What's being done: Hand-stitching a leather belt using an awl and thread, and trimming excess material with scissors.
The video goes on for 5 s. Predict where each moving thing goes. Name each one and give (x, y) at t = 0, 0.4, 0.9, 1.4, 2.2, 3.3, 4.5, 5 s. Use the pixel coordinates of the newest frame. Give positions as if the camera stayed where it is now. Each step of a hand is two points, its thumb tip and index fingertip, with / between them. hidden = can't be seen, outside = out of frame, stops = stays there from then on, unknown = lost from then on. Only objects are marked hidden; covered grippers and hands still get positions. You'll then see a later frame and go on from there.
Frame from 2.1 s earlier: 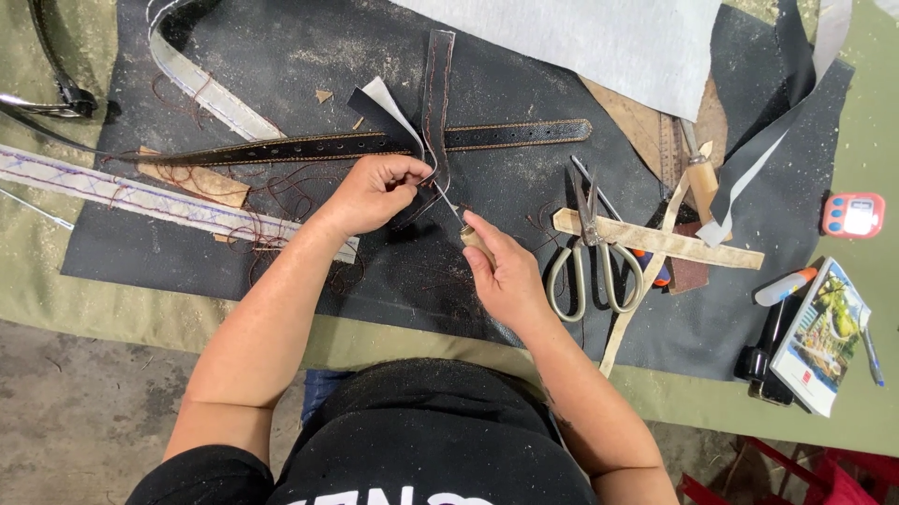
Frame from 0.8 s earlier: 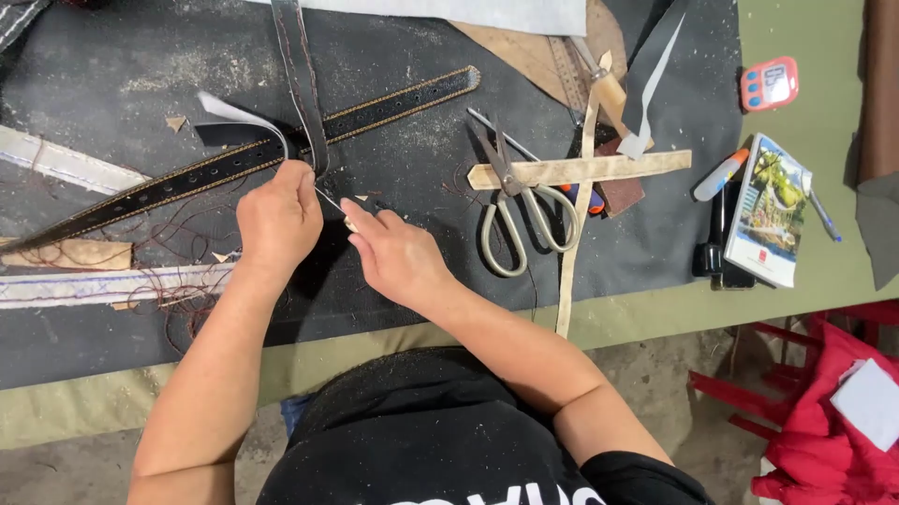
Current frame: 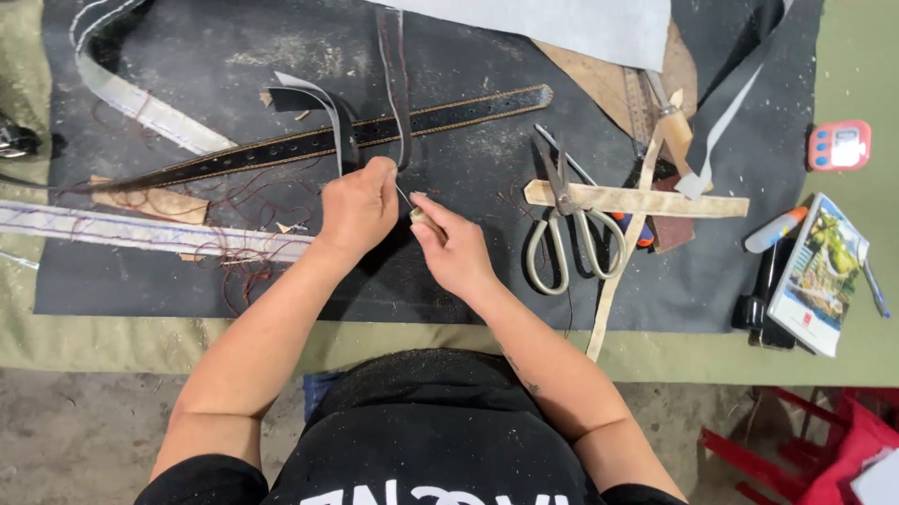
dark leather strap with red stitching: (391, 168) (407, 151) (388, 159) (399, 165) (485, 183) stops
wooden-handled awl: (419, 215) (438, 203) (417, 214) (419, 219) (552, 218) stops
length of reddish-brown thread: hidden (463, 244) (381, 229) (398, 193) hidden hidden hidden (426, 273)
left hand: (390, 176)/(388, 178) (394, 179)/(382, 146) (384, 174)/(381, 138) (390, 174)/(398, 157) (349, 254)/(347, 254) (464, 332)/(475, 270) outside outside
right hand: (418, 224)/(414, 195) (437, 210)/(431, 183) (427, 229)/(417, 192) (429, 232)/(417, 194) (496, 246)/(511, 210) (490, 300)/(488, 305) (836, 263)/(826, 262) unknown

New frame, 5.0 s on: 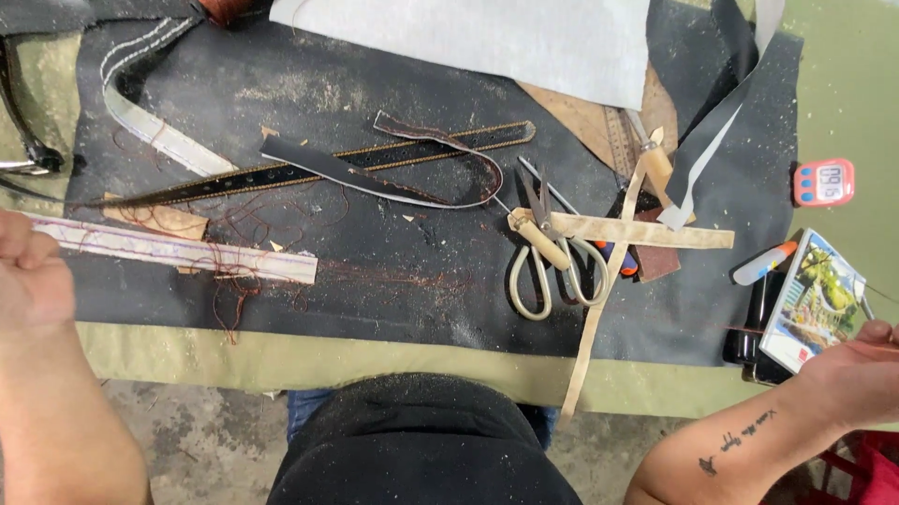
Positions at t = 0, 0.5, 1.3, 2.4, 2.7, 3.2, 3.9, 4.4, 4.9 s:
dark leather strap with red stitching: (471, 203) (471, 203) (499, 193) (489, 196) stops
wooden-handled awl: (534, 234) (534, 234) (518, 215) (516, 220) (515, 225) (522, 249) (520, 222) (511, 221) (511, 221)
length of reddish-brown thread: (421, 288) (413, 272) (501, 195) (496, 198) (423, 166) (478, 236) (462, 217) (419, 220) (467, 262)

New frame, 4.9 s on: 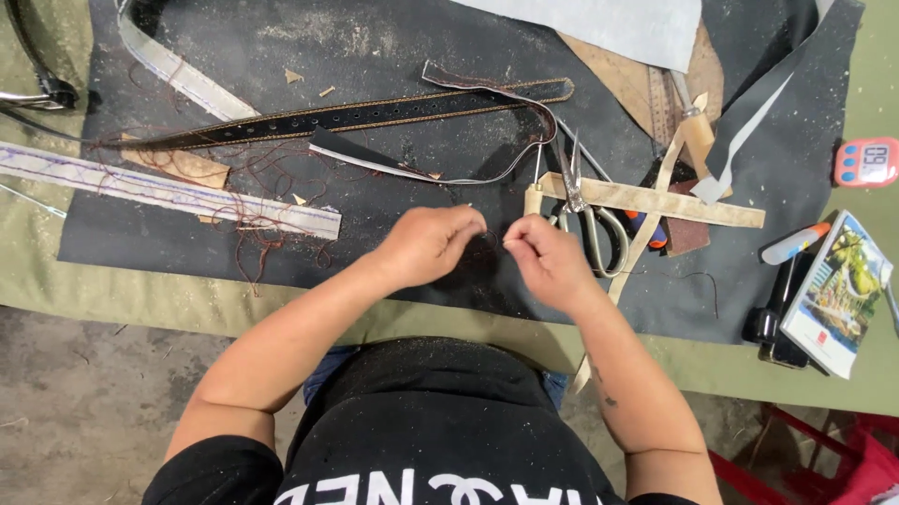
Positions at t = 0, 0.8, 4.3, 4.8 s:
length of reddish-brown thread: (493, 236) (505, 231) (532, 107) (818, 89)
left hand: (475, 225)/(484, 226) (482, 224)/(486, 227) (167, 1)/outside (556, 128)/(580, 67)
right hand: (510, 238)/(508, 240) (525, 238)/(526, 246) (806, 52)/(802, 52) outside

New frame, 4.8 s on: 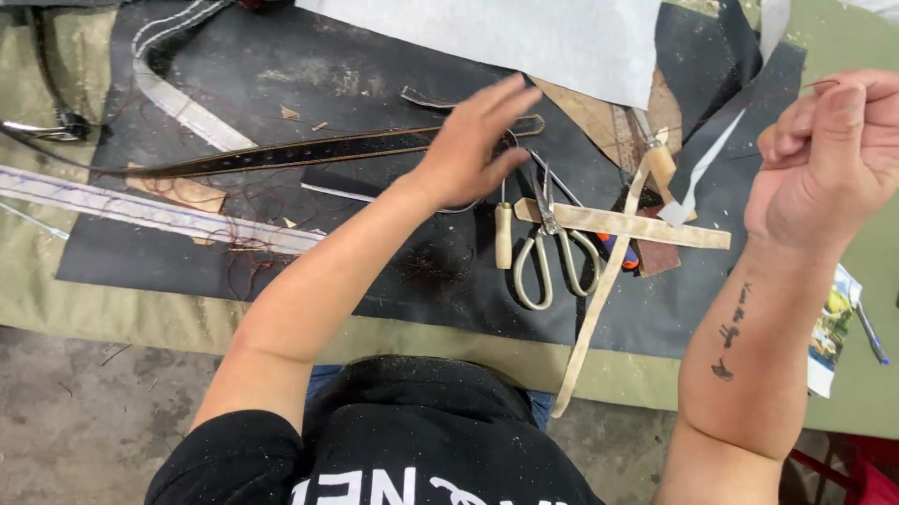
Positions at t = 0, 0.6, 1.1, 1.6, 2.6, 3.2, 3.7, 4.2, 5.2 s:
dark leather strap with red stitching: (471, 206) (483, 179) (436, 180) (430, 155) (418, 147) (413, 152) (420, 142) (407, 154) (414, 164)
wooden-handled awl: (503, 230) (503, 230) (455, 220) (450, 199) (449, 201) (449, 203) (449, 203) (440, 202) (449, 202)
length of reddish-brown thread: (730, 112) (494, 162) (443, 150) (444, 147) (424, 150) (407, 139) (423, 144) (409, 150) (393, 149)
left hand: (521, 151)/(537, 98) (472, 158)/(480, 161) (442, 147)/(447, 143) (443, 155)/(440, 140) (422, 152)/(424, 144) (384, 129)/(392, 133) (422, 145)/(423, 140) (404, 149)/(407, 154) (369, 161)/(377, 153)
right hand: (850, 81)/(827, 93) (565, 203)/(577, 190) (454, 237)/(464, 213) (450, 204)/(444, 189) (446, 210)/(449, 184) (445, 214)/(450, 189) (443, 214)/(450, 187) (437, 211)/(441, 186) (447, 209)/(449, 185)

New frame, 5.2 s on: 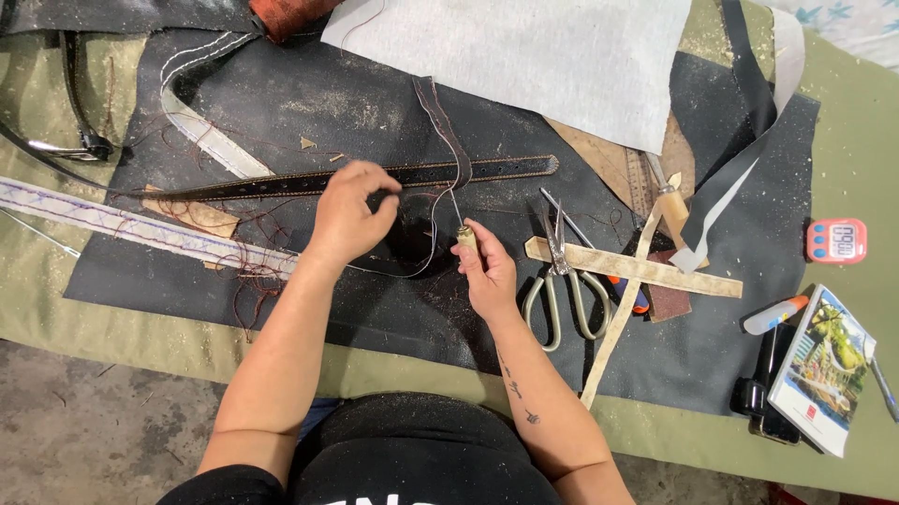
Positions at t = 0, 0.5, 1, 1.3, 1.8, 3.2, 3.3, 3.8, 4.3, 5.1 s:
dark leather strap with red stitching: (435, 203) (437, 194) (439, 191) (434, 196) (432, 198) (509, 229) (508, 234) (512, 240) (519, 256) (456, 209)
wooden-handled awl: (466, 240) (466, 238) (468, 239) (466, 240) (486, 255) hidden hidden hidden hidden (455, 260)
large metal scissors: (562, 281) (562, 281) (562, 281) (562, 281) (562, 281) (517, 345) (514, 345) (524, 339) (530, 329) (577, 304)
length of reddish-brown thread: (414, 187) (446, 180) (445, 184) (440, 186) (465, 210) (500, 233) (501, 234) (511, 242) (514, 270) (475, 296)
left hand: (390, 197)/(399, 190) (438, 178)/(441, 181) (437, 185)/(440, 185) (430, 187)/(436, 193) (413, 190)/(422, 198) (492, 223)/(484, 241) (493, 224)/(485, 241) (505, 241)/(495, 255) (517, 265)/(505, 276) (467, 220)/(467, 210)
right hand: (464, 246)/(466, 222) (461, 245)/(467, 221) (460, 246)/(466, 221) (459, 247)/(465, 220) (488, 267)/(499, 243) (533, 383)/(483, 377) (531, 376)/(481, 375) (546, 366)/(492, 372) (579, 360)/(485, 353) (584, 315)/(603, 300)

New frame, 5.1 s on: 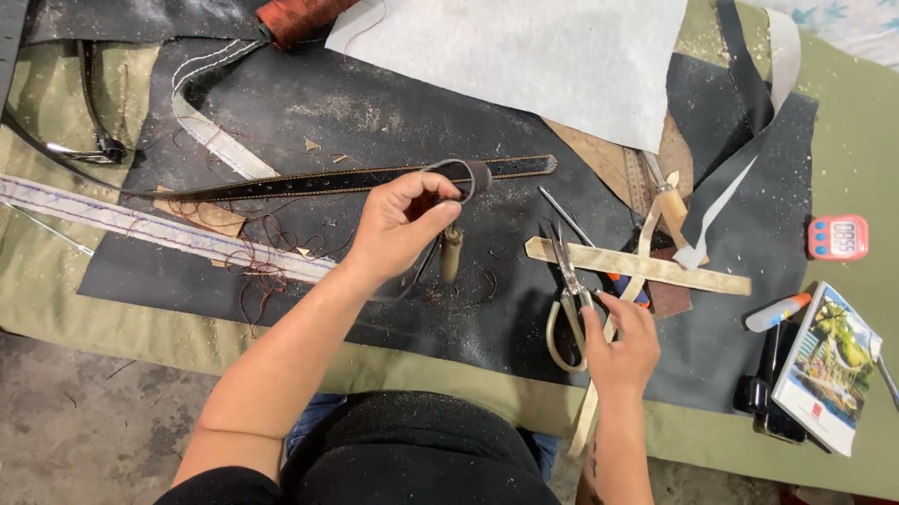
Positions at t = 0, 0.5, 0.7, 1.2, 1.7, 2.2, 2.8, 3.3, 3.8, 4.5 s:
dark leather strap with red stitching: (452, 203) (463, 235) (482, 240) (494, 229) (474, 237) (486, 251) (561, 228) (538, 235) (530, 235) (521, 246)
wooden-handled awl: (451, 252) (490, 269) (506, 277) (507, 277) (497, 288) (512, 301) (558, 299) (540, 300) (524, 305) (508, 310)
length of reddish-brown thread: (471, 288) (465, 217) (421, 183) (500, 250) (480, 237) (345, 176) (379, 184) hidden hidden (508, 250)
left hand: (463, 214)/(463, 204) (445, 210)/(451, 206) (339, 136)/(342, 132) (472, 258)/(490, 251) (461, 225)/(469, 232) (202, 55)/(211, 66) (184, 59)/(178, 75) unknown
right hand: (582, 310)/(600, 296) (471, 268)/(470, 255) (490, 265)/(489, 248) (487, 287)/(494, 243) (491, 291)/(491, 242) (504, 295)/(507, 254) (567, 278)/(576, 247) (547, 280)/(556, 249) (532, 281)/(545, 248) (507, 296)/(503, 262)

